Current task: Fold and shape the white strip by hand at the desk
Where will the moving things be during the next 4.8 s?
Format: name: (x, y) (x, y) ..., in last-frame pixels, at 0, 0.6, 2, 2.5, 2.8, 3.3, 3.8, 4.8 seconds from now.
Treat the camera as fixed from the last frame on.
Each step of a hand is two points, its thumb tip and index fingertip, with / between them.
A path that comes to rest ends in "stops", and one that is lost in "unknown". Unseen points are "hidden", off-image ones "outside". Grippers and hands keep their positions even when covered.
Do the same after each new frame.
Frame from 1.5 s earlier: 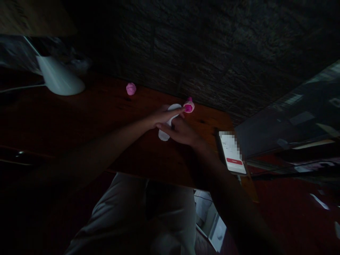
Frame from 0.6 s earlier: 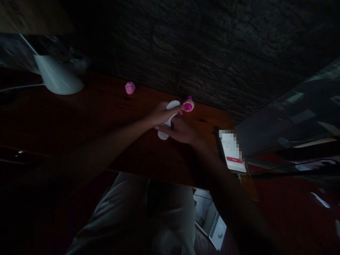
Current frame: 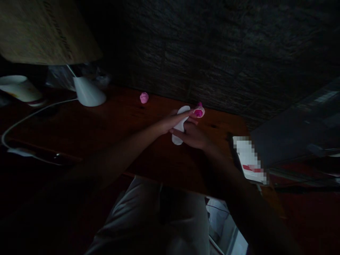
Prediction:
white oval strip: (180, 125) (181, 121) (181, 119) (182, 118) (184, 121) (184, 121) (181, 121) (177, 116)
left hand: (192, 109)/(195, 117) (191, 111)/(193, 108) (189, 114)/(189, 116) (188, 111)/(189, 110) (188, 114)/(192, 110) (187, 118)/(195, 107) (187, 114)/(189, 111) (177, 95)/(190, 111)
right hand: (169, 131)/(174, 136) (175, 124)/(175, 128) (177, 121)/(176, 123) (188, 108)/(175, 116) (193, 105)/(173, 117) (194, 104)/(173, 116) (190, 107)/(175, 119) (174, 122)/(174, 127)

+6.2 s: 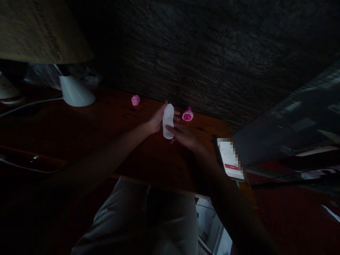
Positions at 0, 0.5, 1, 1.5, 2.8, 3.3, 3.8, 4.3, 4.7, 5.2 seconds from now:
white oval strip: (168, 121) (168, 125) (167, 126) (168, 127) (167, 127) (168, 127) (167, 128) stops
left hand: (168, 98)/(182, 113) (176, 106)/(183, 119) (177, 108)/(183, 119) (177, 108)/(183, 119) (179, 110)/(182, 120) (179, 110)/(182, 120) (179, 111)/(181, 120) (181, 115)/(182, 123) (182, 116)/(182, 123) (183, 118)/(183, 125)
right hand: (164, 126)/(166, 134) (162, 130)/(164, 136) (162, 131)/(164, 137) (162, 131)/(163, 136) (162, 131)/(163, 137) (162, 131)/(162, 137) (161, 131)/(162, 137) (161, 133)/(165, 139) stops

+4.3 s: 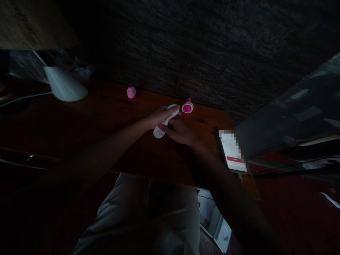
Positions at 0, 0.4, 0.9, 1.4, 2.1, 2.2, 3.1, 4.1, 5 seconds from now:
left hand: (179, 106)/(181, 115) (181, 108)/(181, 115) stops

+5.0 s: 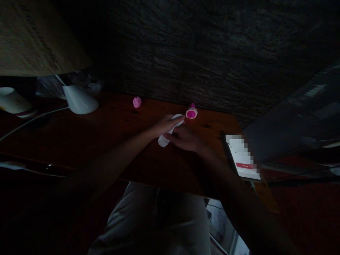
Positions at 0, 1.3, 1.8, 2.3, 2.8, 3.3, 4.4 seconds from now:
left hand: (185, 115)/(184, 122) (181, 108)/(187, 119) (182, 106)/(188, 116) (183, 107)/(189, 119) (182, 107)/(189, 119) (183, 107)/(190, 120) (184, 108)/(190, 122)
right hand: (164, 135)/(167, 139) (165, 126)/(171, 137) (167, 126)/(172, 135) (169, 122)/(172, 130) (170, 122)/(171, 129) stops

